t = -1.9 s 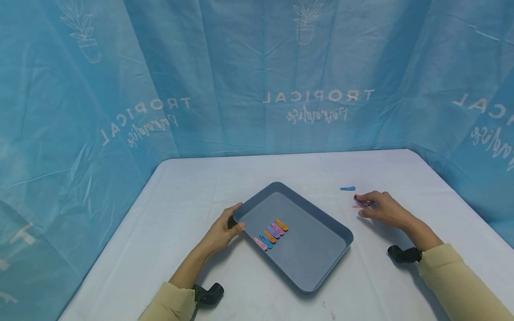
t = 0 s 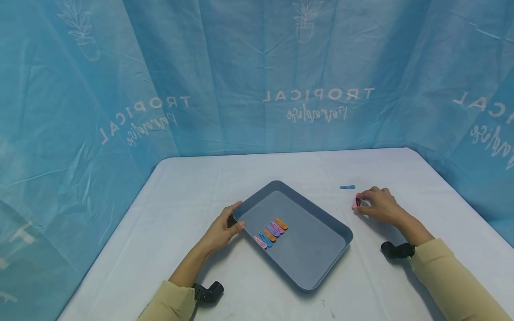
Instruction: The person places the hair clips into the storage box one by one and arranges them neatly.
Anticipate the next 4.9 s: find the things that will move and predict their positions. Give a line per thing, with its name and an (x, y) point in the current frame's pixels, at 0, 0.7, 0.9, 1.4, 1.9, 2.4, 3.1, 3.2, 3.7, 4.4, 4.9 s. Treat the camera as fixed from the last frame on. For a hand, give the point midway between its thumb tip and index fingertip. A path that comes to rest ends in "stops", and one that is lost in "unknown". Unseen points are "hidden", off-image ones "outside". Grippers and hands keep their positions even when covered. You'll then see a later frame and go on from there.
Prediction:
light pink hair clip: (354, 204) (354, 204) (354, 204) (354, 204) (347, 199) (334, 194) (309, 199) (308, 200) (299, 205) (287, 213) (285, 217)
right hand: (349, 203) (348, 202) (347, 203) (347, 204) (341, 198) (327, 193) (302, 199) (301, 201) (292, 205) (279, 213) (278, 217)

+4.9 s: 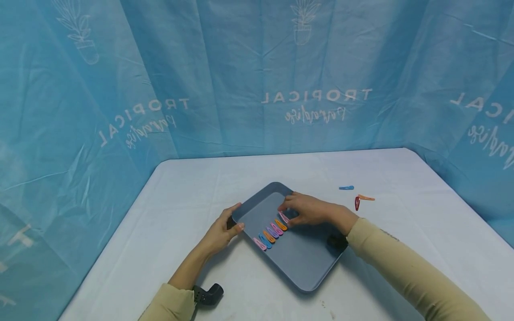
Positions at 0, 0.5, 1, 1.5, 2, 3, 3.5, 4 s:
right hand: (277, 218) (277, 221) (277, 222) (277, 220) (287, 203) (330, 193) (339, 201) (346, 203)

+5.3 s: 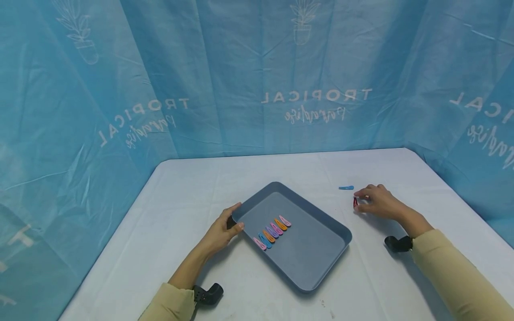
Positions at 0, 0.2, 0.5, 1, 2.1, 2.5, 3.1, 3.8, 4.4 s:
dark red hair clip: (355, 202) (355, 202) (355, 202) (355, 202) (322, 188) (309, 193) (294, 203) (289, 212) (288, 214)
right hand: (348, 203) (347, 203) (346, 203) (346, 203) (315, 191) (301, 195) (286, 204) (281, 212) (280, 215)

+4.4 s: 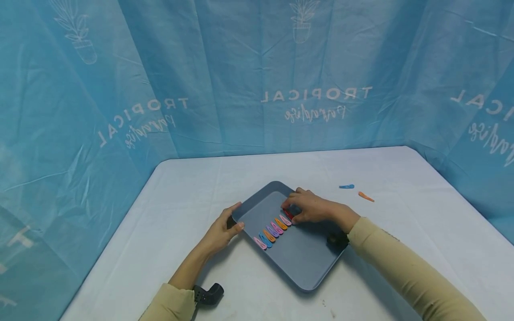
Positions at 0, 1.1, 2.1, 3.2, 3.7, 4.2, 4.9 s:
right hand: (280, 215) (281, 218) (293, 194) (344, 195) (352, 200) (358, 204) (358, 199)

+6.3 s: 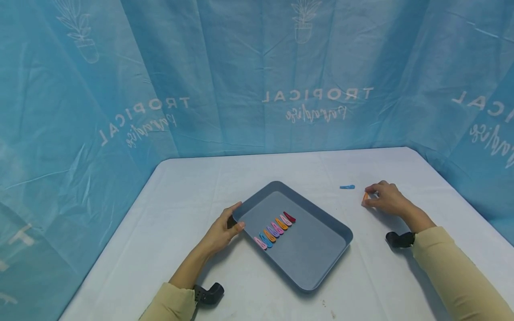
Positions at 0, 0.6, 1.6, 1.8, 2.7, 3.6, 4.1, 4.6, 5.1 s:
orange hair clip: (365, 199) (365, 198) (335, 183) (328, 183) (298, 196) (294, 210) (293, 213) stops
right hand: (358, 197) (357, 196) (328, 184) (321, 184) (291, 196) (285, 208) (285, 212) stops

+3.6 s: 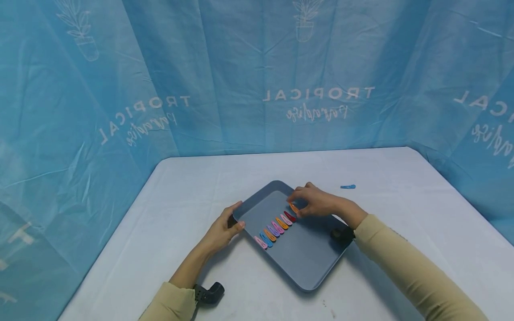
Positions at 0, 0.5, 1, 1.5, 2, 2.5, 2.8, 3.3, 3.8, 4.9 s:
right hand: (285, 208) (285, 212) (285, 214) (284, 214) (286, 207) (295, 190) (302, 186) (316, 182) (331, 182) (339, 189)

